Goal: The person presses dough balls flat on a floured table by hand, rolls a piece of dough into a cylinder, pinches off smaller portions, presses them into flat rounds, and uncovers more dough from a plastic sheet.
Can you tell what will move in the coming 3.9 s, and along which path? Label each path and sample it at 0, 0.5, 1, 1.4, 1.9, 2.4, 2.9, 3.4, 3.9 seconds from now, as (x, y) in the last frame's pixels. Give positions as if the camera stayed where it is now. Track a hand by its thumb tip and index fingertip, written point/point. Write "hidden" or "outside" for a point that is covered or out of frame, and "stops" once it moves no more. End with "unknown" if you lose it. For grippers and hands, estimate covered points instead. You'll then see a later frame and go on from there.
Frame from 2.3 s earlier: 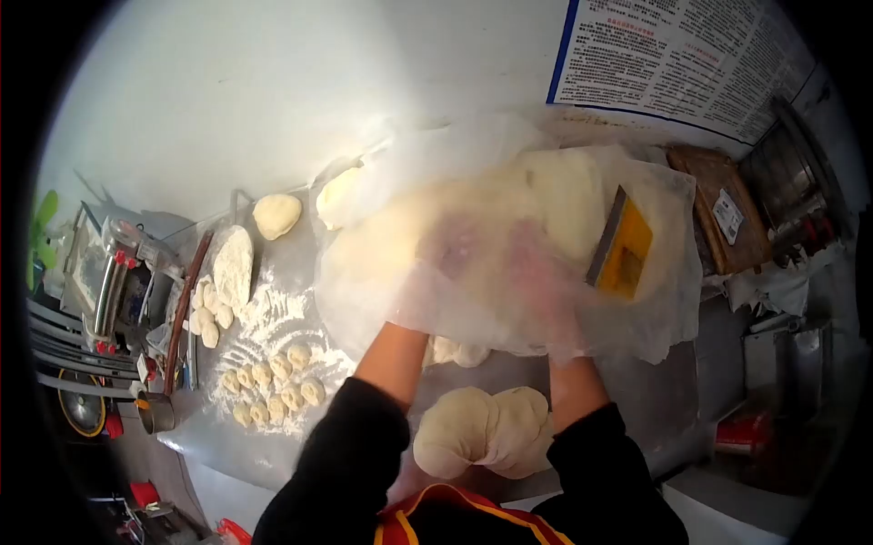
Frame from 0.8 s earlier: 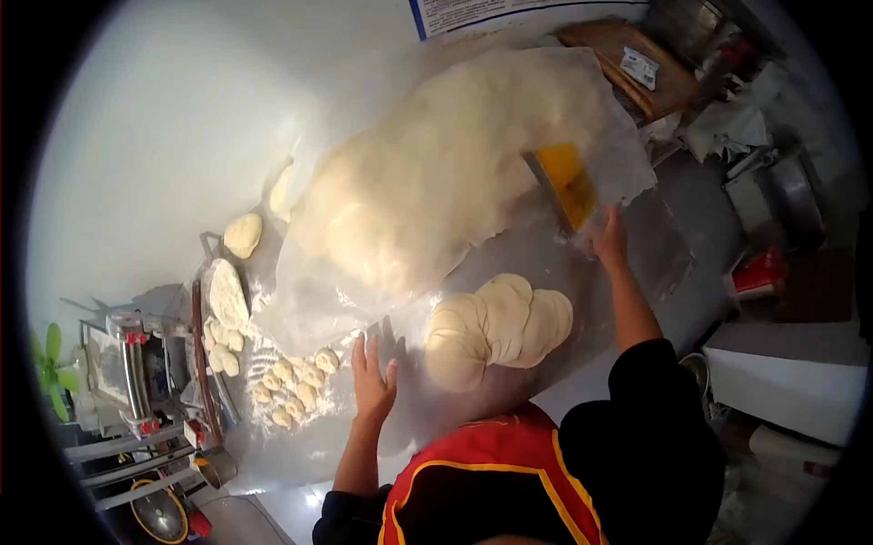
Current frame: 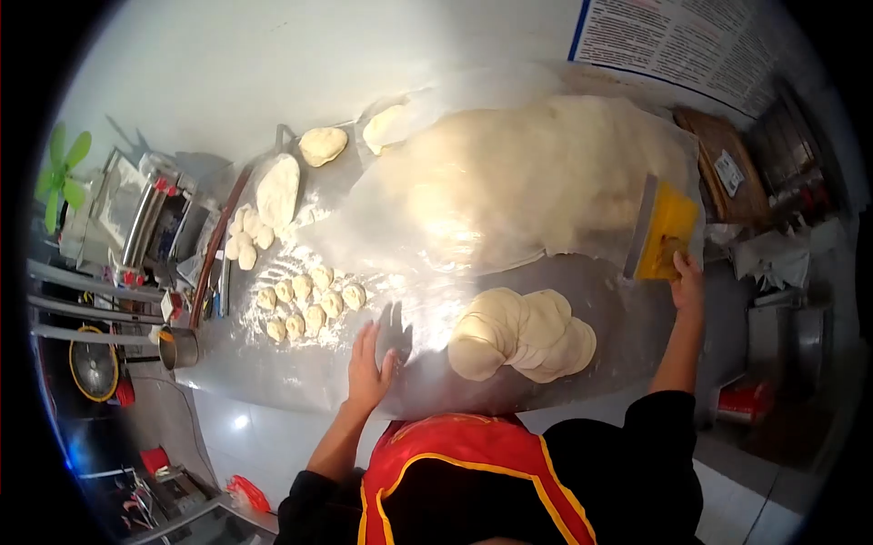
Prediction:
yellow dough scraper: (664, 229) (517, 161) stops
left hand: (392, 353)/(375, 324) (426, 281)/(425, 291) (361, 392)/(366, 393) (373, 524)/(379, 521) (319, 524)/(325, 522) (348, 530)/(353, 528) outside (308, 498)/(311, 503) (315, 486)/(312, 489)
right hand: (678, 250)/(674, 243) (533, 170)/(542, 168) (583, 335)/(575, 329) (543, 457)/(545, 455) (457, 494)/(462, 490) (444, 489)/(450, 484) (448, 495)/(453, 490) (419, 504)/(419, 505) (433, 489)/(442, 495)

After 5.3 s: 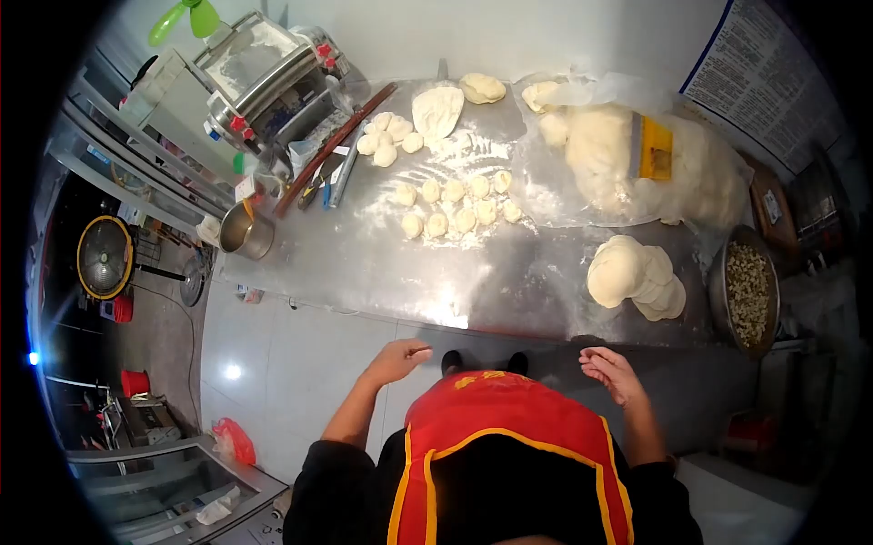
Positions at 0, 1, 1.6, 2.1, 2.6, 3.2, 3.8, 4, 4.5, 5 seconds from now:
left hand: (428, 352)/(426, 350) (372, 243)/(360, 229) (373, 223)/(356, 213) (374, 222)/(358, 212) (375, 228)/(360, 215) (375, 228)/(361, 216) (373, 228)/(361, 218) (372, 227)/(360, 216) (402, 174)/(394, 163) (416, 177)/(411, 164)
right hand: (593, 357)/(585, 353) (502, 198)/(511, 185) (438, 110)/(439, 99) (486, 154)/(491, 147) (505, 178)/(505, 170) (488, 212)/(483, 200) (425, 200)/(416, 189) (420, 186)/(409, 171) (496, 153)/(498, 143) (513, 162)/(513, 156)

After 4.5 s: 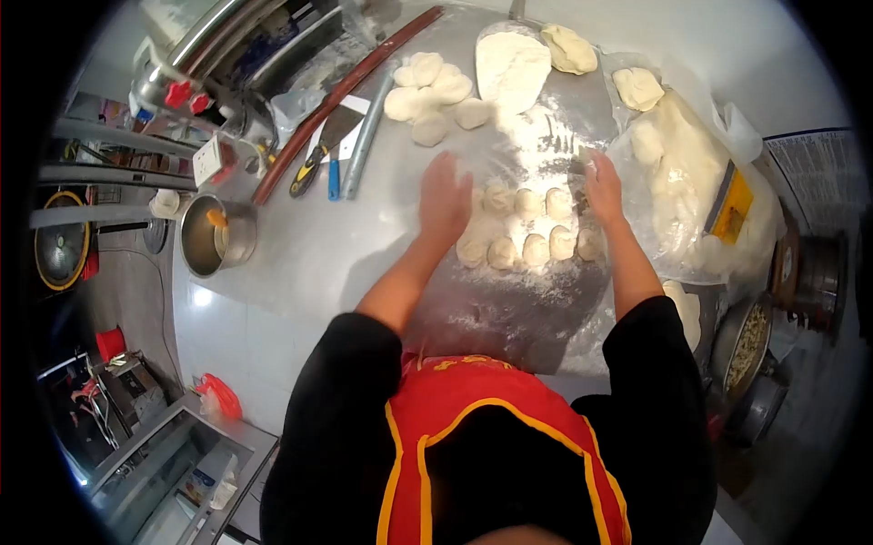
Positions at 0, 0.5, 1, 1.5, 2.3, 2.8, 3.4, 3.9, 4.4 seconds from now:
left hand: (466, 179)/(452, 155) (479, 177)/(471, 153) (463, 172)/(454, 152) (483, 173)/(478, 143) (523, 181)/(520, 150) (557, 199)/(555, 168) (508, 230)/(501, 194) (502, 231)/(500, 197) (519, 228)/(517, 197)
right hand: (589, 168)/(591, 150) (606, 186)/(603, 172) (599, 194)/(602, 180) (571, 171)/(581, 144) (542, 168)/(554, 137) (577, 215)/(591, 188) (552, 206)/(570, 178) (543, 207)/(561, 178) (525, 214)/(538, 183)

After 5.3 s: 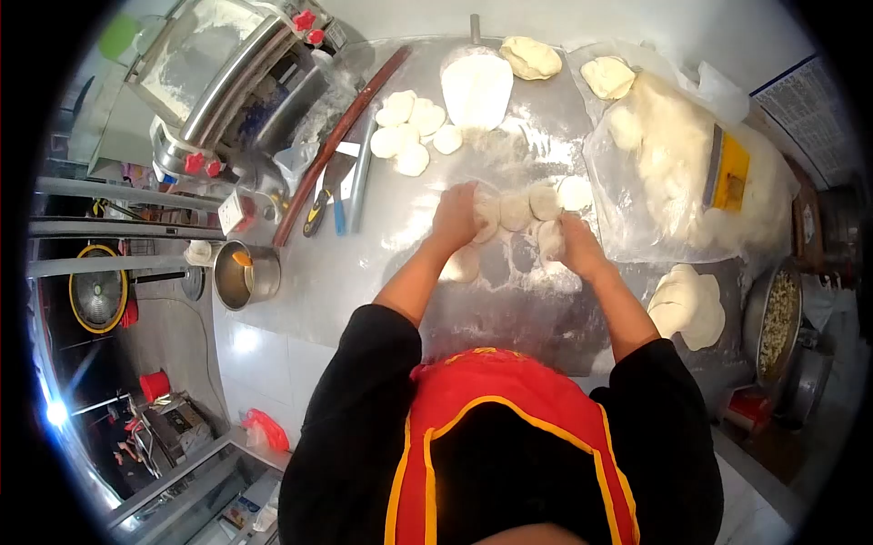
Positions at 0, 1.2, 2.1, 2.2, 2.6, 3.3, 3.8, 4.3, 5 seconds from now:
fist-sized yellowish dough lump: (531, 57) (531, 57) (531, 57) (531, 57) (531, 57) (531, 57) (531, 57) (538, 47) (419, 289)
small dough round: (461, 264) (461, 264) (461, 264) (461, 264) (461, 264) (451, 220) hidden hidden hidden
small dough round: (580, 237) (580, 237) (580, 237) (580, 237) (580, 237) (505, 215) hidden hidden hidden
stack of flat dough rounds: (483, 214) (525, 220) (460, 211) (439, 192) (405, 94) (394, 98) (394, 98) (394, 98) hidden
stack of flat dough rounds: (551, 238) (573, 202) (415, 80) (403, 81) (400, 66) stops
left hand: (484, 218)/(476, 193) (534, 226)/(522, 199) (452, 211)/(433, 194) (428, 193)/(407, 179) (399, 100)/(391, 103) (453, 224)/(441, 210) (398, 246)/(371, 226) (402, 252)/(378, 231) (405, 260)/(412, 252)
right hand: (550, 255)/(558, 221) (565, 209)/(584, 175) (408, 73)/(422, 74) (415, 82)/(427, 80) (574, 216)/(577, 196) (503, 215)/(505, 203) (546, 96)/(562, 74) (540, 51)/(555, 39) (423, 311)/(428, 292)

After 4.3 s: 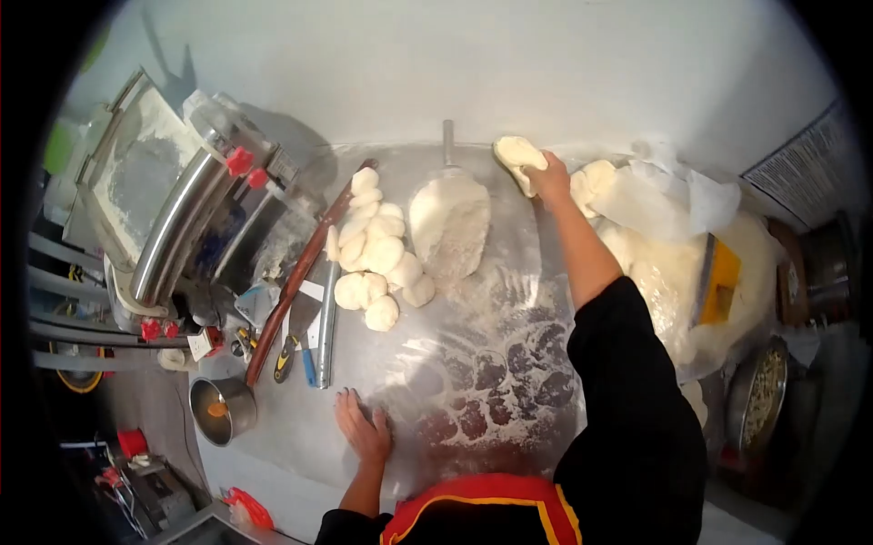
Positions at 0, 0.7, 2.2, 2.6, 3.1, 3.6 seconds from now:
fist-sized yellowish dough lump: (520, 159) (397, 451) (402, 464) (401, 438) (396, 440) (401, 474)
left hand: (377, 411)/(351, 392) (381, 426)/(387, 413) (394, 440)/(390, 436) (384, 407)/(385, 402) (381, 427)/(376, 421) (394, 468)/(389, 458)
right hand: (522, 168)/(539, 148) (403, 480)/(406, 456) (397, 445)/(401, 437) (386, 419)/(392, 414) (388, 427)/(390, 418) (392, 466)/(401, 459)

